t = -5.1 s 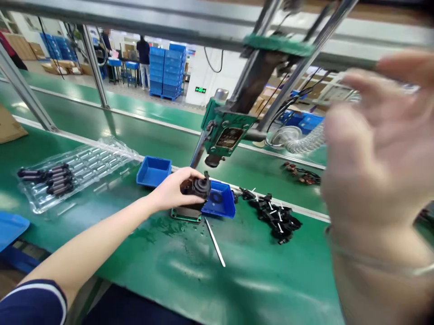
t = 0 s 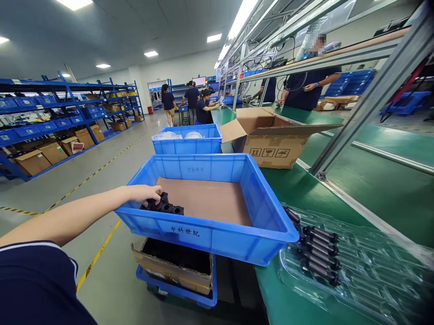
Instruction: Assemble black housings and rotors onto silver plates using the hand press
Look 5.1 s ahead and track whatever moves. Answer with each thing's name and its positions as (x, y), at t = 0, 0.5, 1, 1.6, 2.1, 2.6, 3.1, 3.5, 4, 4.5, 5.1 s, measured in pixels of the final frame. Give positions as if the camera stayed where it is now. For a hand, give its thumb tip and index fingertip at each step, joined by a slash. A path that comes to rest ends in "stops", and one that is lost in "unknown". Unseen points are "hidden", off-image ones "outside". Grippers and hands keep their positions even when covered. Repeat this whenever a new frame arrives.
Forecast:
left hand: (147, 209)/(155, 206) (157, 193)/(160, 189) (256, 307)/outside unknown

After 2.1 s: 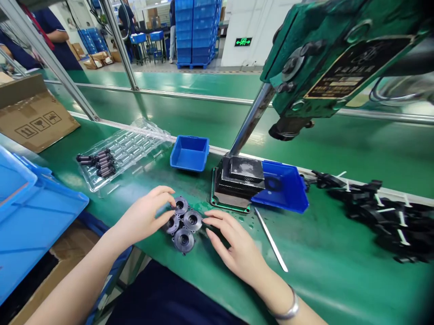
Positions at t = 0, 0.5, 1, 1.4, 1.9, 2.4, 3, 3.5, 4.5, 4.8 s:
black cylindrical flanged housing: (180, 207) (180, 207) (180, 207) (180, 207) (180, 207) (180, 207) (180, 207) (179, 203) (170, 219) (166, 221)
black cylindrical flanged housing: (193, 220) (193, 220) (193, 220) (193, 220) (193, 220) (193, 220) (193, 220) (193, 218) (182, 243) (180, 246)
black cylindrical flanged housing: (172, 224) (172, 223) (165, 223) (171, 222) (163, 239) (162, 239) (169, 215) (167, 217) (162, 221) hidden
black cylindrical flanged housing: (184, 240) (184, 240) (184, 240) (184, 240) (177, 258) (176, 259) (182, 230) (186, 234) hidden hidden
left hand: (171, 212)/(175, 209) (166, 236)/(169, 228) (166, 235)/(166, 227) (166, 249)/(178, 236) (160, 259)/(163, 246) (160, 259)/(160, 246) (173, 240)/(179, 227) (175, 241)/(193, 225) (163, 238)/(166, 228) (168, 242)/(165, 228)
right hand: (211, 232)/(203, 223) (209, 236)/(201, 221) (211, 231)/(203, 219) (212, 231)/(206, 219) (216, 228)/(210, 218) (218, 228)/(211, 218) (221, 226)/(213, 215) (225, 224)/(217, 214) stops

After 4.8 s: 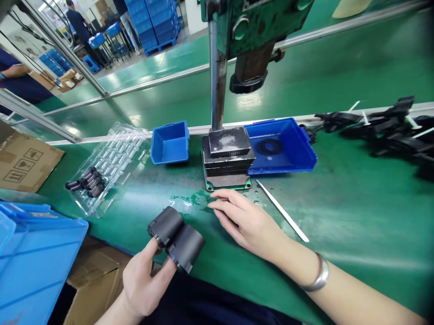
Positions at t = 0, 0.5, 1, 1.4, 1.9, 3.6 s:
black cylindrical flanged housing: (167, 226) (172, 228) (185, 223) (190, 221) (207, 203) hidden
black cylindrical flanged housing: (186, 247) (193, 251) (207, 247) (212, 245) (232, 212) hidden
left hand: (170, 250)/(166, 234) (172, 256)/(170, 237) (177, 251)/(184, 244) (182, 250)/(191, 240) (218, 229)/(228, 220) outside
right hand: (220, 213)/(211, 207) (220, 213)/(211, 208) (220, 211)/(210, 207) (222, 210)/(210, 206) (268, 186)/(257, 181) unknown

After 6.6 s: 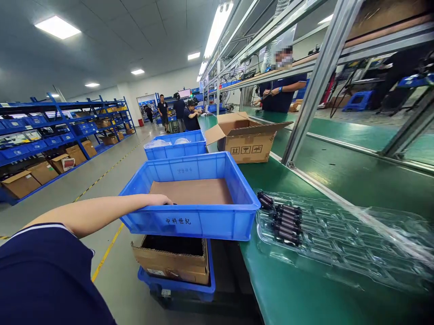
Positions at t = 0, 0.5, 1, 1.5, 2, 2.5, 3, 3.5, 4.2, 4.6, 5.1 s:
left hand: (174, 214)/(172, 212) (174, 170)/(175, 163) outside outside outside unknown

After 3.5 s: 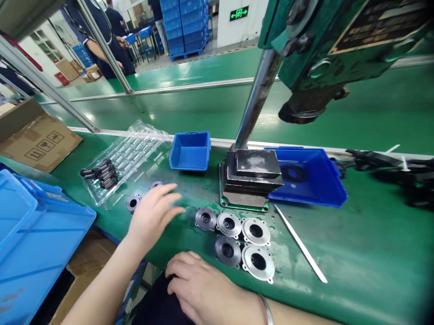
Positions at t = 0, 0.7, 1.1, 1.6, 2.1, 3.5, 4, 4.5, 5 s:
black cylindrical flanged housing: (157, 187) (164, 200) (170, 210) (177, 227) (201, 244) (204, 246) stops
black cylindrical flanged housing: (145, 216) (145, 216) (145, 216) (145, 216) (145, 216) (164, 233) (182, 214) (188, 216) (185, 217)
black cylindrical flanged housing: (134, 204) (134, 204) (134, 204) (134, 204) (134, 204) (134, 204) (134, 204) (134, 204) (137, 219)
left hand: (181, 208)/(181, 196) (164, 213)/(148, 191) (165, 223)/(154, 208) (172, 236)/(177, 220) (214, 264)/(198, 234) (156, 256)/(169, 263) (182, 224)/(185, 217) (189, 231)/(191, 218) (136, 224)/(142, 207)
right hand: (176, 298)/(170, 296) (174, 296)/(168, 294) (173, 299)/(168, 295) (174, 307)/(171, 297) (177, 305)/(171, 297) (172, 313)/(175, 309) (172, 309)/(176, 305) (173, 311)/(176, 306) (175, 307)/(175, 307)

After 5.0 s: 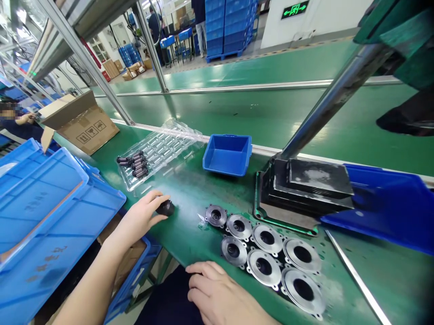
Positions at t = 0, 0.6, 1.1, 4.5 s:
black cylindrical flanged housing: (165, 208) (175, 219) (179, 220) hidden
left hand: (163, 212)/(171, 198) (178, 236)/(171, 208) (177, 231)/(172, 208) (38, 287)/(64, 276)

